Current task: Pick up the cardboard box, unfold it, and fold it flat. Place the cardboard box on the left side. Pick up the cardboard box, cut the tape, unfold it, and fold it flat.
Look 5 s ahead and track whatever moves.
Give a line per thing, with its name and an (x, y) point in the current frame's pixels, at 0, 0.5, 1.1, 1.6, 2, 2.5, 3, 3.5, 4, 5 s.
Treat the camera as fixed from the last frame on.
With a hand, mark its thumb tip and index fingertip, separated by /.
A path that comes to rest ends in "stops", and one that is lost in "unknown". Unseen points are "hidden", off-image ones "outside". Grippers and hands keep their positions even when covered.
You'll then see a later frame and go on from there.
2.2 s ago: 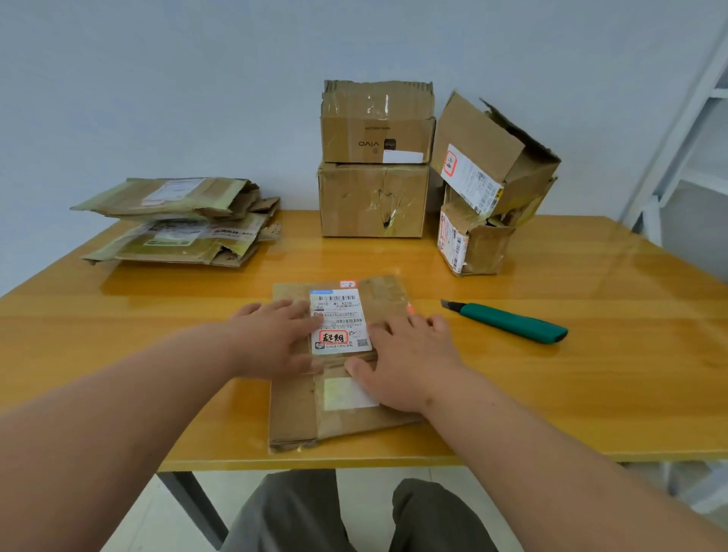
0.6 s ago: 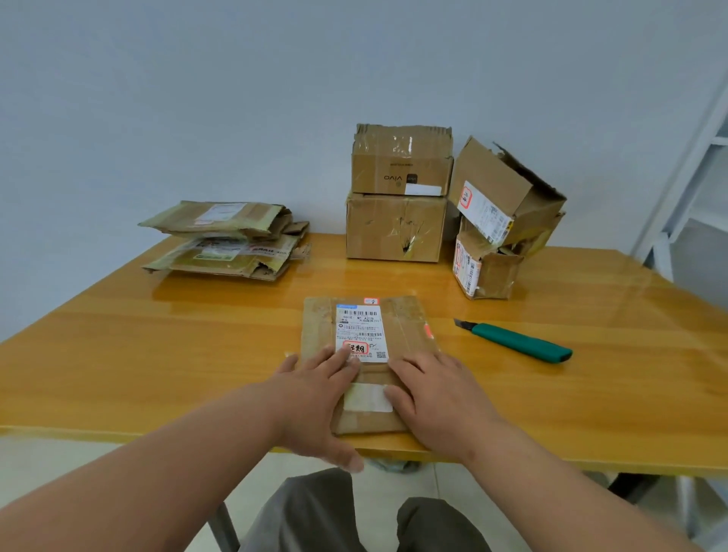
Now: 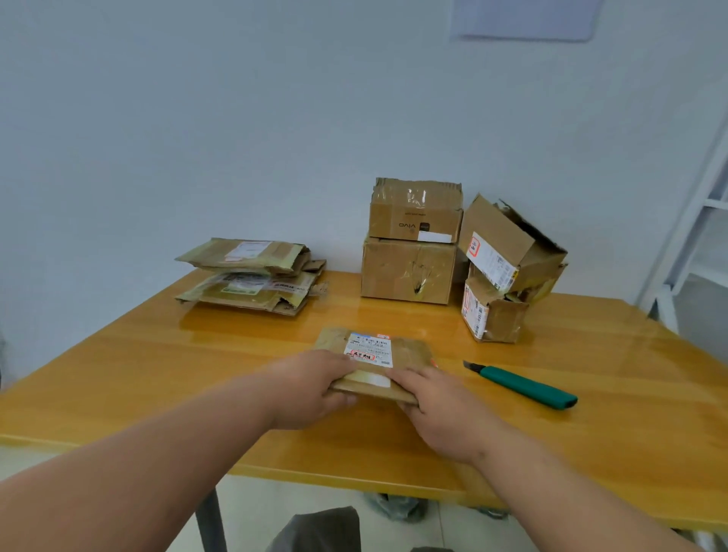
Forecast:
flattened cardboard box with shipping label: (372, 362) (323, 259) (271, 233) (270, 278) (269, 282) (270, 275) (264, 260) stops
vivo cardboard box: (416, 212) (416, 212) (416, 212) (416, 212) (416, 212) (416, 212) (416, 212) (419, 214) (409, 211) (398, 295)
larger cardboard box with punctured side: (408, 271) (408, 271) (408, 271) (408, 271) (408, 271) (408, 271) (408, 271) (408, 271) (404, 269) (393, 259)
left hand: (359, 396)/(367, 361) (297, 303)/(301, 250) (242, 246)/(244, 226) (256, 284)/(246, 270) (258, 285)/(248, 274) (256, 279)/(251, 266) (325, 251)/(321, 232) (381, 228)/(366, 208) (370, 220)/(364, 210) (350, 259)/(347, 232)
right hand: (397, 395)/(380, 363) (330, 310)/(331, 263) (263, 250)/(271, 231) (255, 292)/(268, 278) (256, 287)/(269, 280) (268, 285)/(270, 277) (363, 262)/(362, 245) (424, 239)/(449, 222) (434, 236)/(453, 214) (456, 284)/(469, 261)

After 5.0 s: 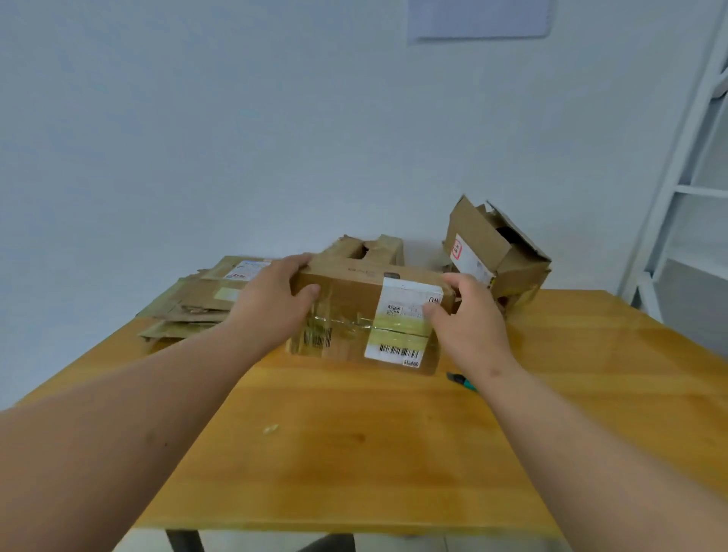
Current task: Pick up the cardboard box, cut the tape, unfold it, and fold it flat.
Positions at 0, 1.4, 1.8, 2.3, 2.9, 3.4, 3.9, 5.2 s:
vivo cardboard box: (370, 313) (361, 374) (357, 374) stops
green utility knife: (464, 382) (496, 391) (492, 398) (476, 382) (475, 379) (473, 376) (475, 376) (476, 383)
left hand: (313, 281)/(308, 252) (399, 349)/(380, 335) (404, 342)/(393, 316) (404, 336)/(396, 314) (406, 338)/(398, 316) (405, 341)/(397, 317) stops
right hand: (427, 298)/(439, 272) (505, 404)/(510, 394) (493, 394)/(500, 392) (473, 378)/(487, 396) (474, 377)/(489, 397) (470, 374)/(486, 395) (473, 375)/(488, 396) (477, 382)/(491, 401)

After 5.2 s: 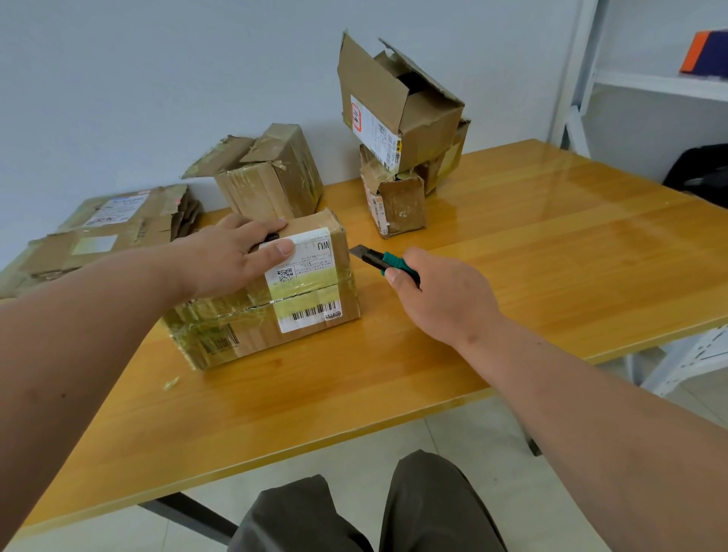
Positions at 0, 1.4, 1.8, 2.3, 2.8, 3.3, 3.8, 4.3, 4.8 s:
vivo cardboard box: (265, 291) (267, 292) (266, 292) (265, 293) (265, 295) (250, 296) (278, 298) stops
green utility knife: (398, 267) (399, 293) (401, 295) (396, 285) (397, 302) (426, 306) (407, 320) (406, 316) (382, 330)
left hand: (290, 244)/(287, 218) (291, 249)/(291, 219) (290, 250)/(288, 219) (288, 249)/(287, 219) (291, 250)/(290, 220) (277, 258)/(268, 223) (292, 257)/(288, 225) (293, 255)/(290, 232) (292, 252)/(290, 234)
right hand: (392, 266)/(409, 282) (389, 294)/(407, 302) (394, 300)/(412, 310) (390, 283)/(410, 293) (391, 302)/(402, 306) (402, 283)/(408, 293) (396, 294)/(385, 290) (392, 291)/(385, 294) (365, 298)/(363, 306)

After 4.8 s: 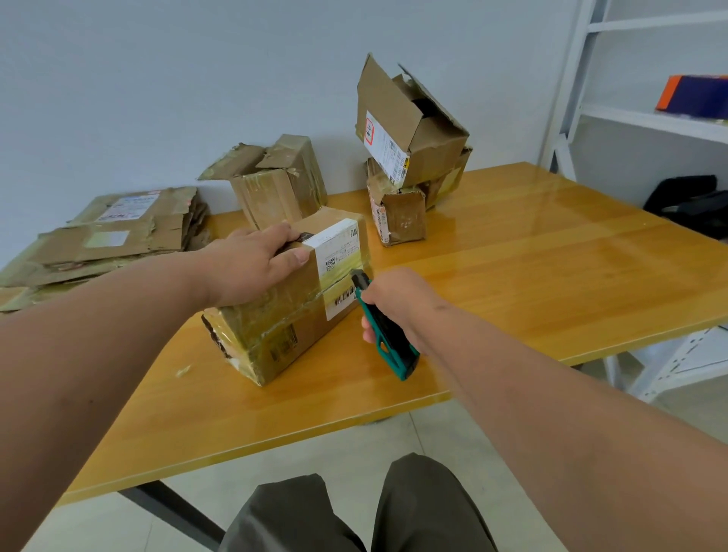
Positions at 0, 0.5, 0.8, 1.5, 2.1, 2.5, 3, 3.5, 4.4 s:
vivo cardboard box: (289, 295) (289, 294) (289, 294) (287, 293) (285, 291) (254, 291) (252, 293) (254, 295) (271, 281)
green utility knife: (386, 328) (448, 302) (405, 319) (390, 326) (343, 369) (342, 354) (352, 372) (353, 381) (385, 349)
left hand: (308, 250)/(304, 236) (307, 248)/(305, 238) (308, 248)/(305, 236) (308, 246)/(304, 235) (304, 239)/(298, 226) (265, 283)/(271, 241) (262, 282)/(267, 240) (269, 280)/(266, 239) (286, 277)/(282, 233)
right hand: (371, 298)/(368, 305) (430, 273)/(427, 276) (395, 290)/(388, 291) (377, 300)/(374, 301) (318, 331)/(314, 332) (321, 323)/(311, 327) (315, 340)/(310, 323) (317, 349)/(311, 333) (355, 317)/(347, 304)

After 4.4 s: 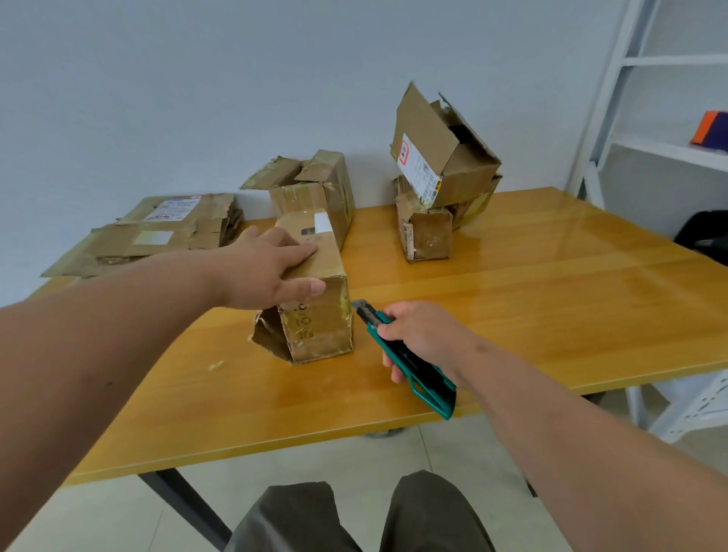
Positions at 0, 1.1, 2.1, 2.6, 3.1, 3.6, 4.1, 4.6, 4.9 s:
vivo cardboard box: (306, 287) (309, 283) (326, 279) (325, 280) (324, 279) (326, 278) (334, 281) (336, 281) (329, 276)
green utility knife: (408, 361) (392, 314) (393, 302) (394, 336) (405, 336) (418, 360) (439, 312) (458, 329) (458, 329)
left hand: (323, 285)/(317, 243) (327, 267)/(328, 232) (363, 257)/(354, 227) (356, 261)/(349, 229) (356, 260)/(349, 230) (355, 265)/(349, 233) (303, 276)/(344, 266) (271, 251)/(315, 230) (298, 301)/(300, 219)
right hand: (381, 327)/(373, 314) (381, 309)/(370, 295) (394, 312)/(395, 311) (402, 347)/(401, 352) (392, 317)/(395, 326) (407, 345)/(401, 347) (428, 314)/(440, 296) (418, 291)/(420, 253) (384, 272)/(388, 210)

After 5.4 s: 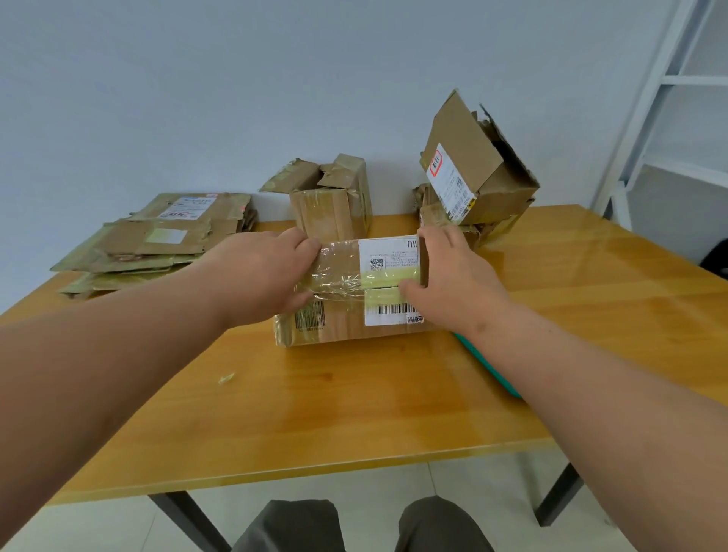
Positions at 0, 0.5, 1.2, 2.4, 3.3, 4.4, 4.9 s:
vivo cardboard box: (353, 289) (356, 283) (357, 276) (343, 262) (307, 314) (268, 305) (262, 298)
left hand: (320, 285)/(326, 229) (299, 207)/(296, 213) (341, 272)/(291, 215) (268, 220)/(295, 210) (206, 338)/(259, 297) (296, 290)/(272, 256) (271, 241)/(260, 275)
right hand: (401, 276)/(417, 234) (415, 214)/(427, 240) (383, 273)/(431, 237) (433, 241)/(431, 221) (384, 301)/(372, 297) (330, 288)/(321, 245) (306, 304)/(298, 281)

